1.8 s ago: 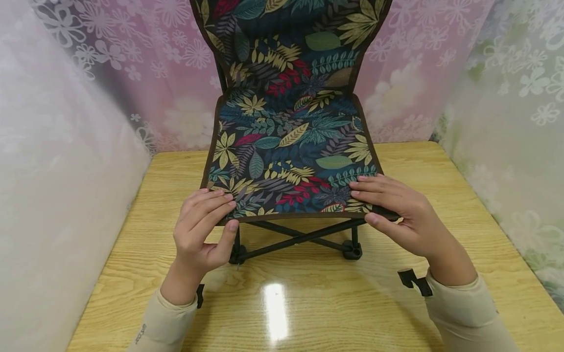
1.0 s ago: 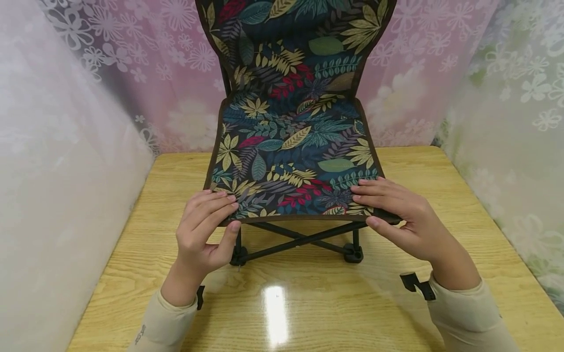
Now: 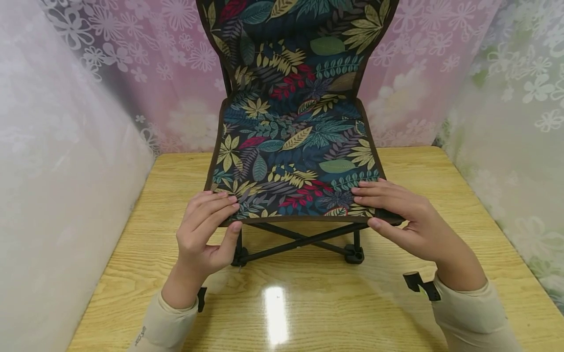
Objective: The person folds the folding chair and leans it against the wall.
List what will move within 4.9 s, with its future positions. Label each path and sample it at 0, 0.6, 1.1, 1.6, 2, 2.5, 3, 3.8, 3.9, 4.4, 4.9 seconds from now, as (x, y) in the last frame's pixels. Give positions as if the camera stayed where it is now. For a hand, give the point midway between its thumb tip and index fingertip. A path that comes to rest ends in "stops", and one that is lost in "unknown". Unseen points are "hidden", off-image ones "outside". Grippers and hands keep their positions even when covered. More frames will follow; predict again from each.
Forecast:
right hand: (367, 211) (367, 209) (366, 209) (366, 210) (366, 211) (376, 210) (378, 213) (384, 215) stops

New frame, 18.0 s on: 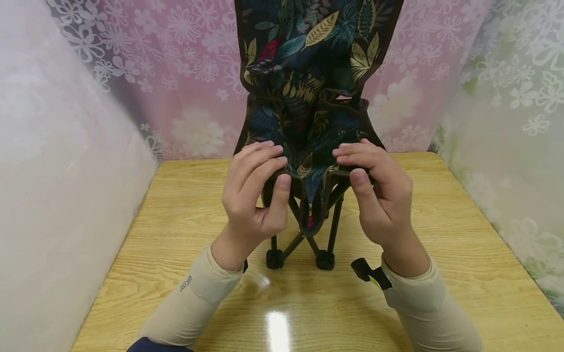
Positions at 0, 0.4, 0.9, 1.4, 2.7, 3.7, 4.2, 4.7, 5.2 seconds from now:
left hand: (291, 168) (290, 169) (292, 170) (289, 168) (300, 161) (308, 156) (307, 154) (303, 154) (300, 158)
right hand: (353, 166) (358, 169) (357, 171) (356, 171) (345, 164) (335, 159) (327, 156) (333, 156) (335, 159)

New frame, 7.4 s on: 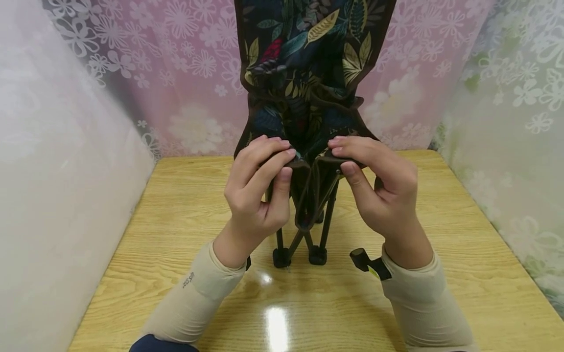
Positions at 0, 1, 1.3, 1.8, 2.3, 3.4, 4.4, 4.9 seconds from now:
left hand: (297, 160) (310, 152) (310, 151) (307, 154) (305, 155) (285, 158) (276, 183) (279, 192)
right hand: (342, 160) (332, 154) (330, 153) (332, 155) (335, 157) (354, 154) (364, 179) (356, 188)

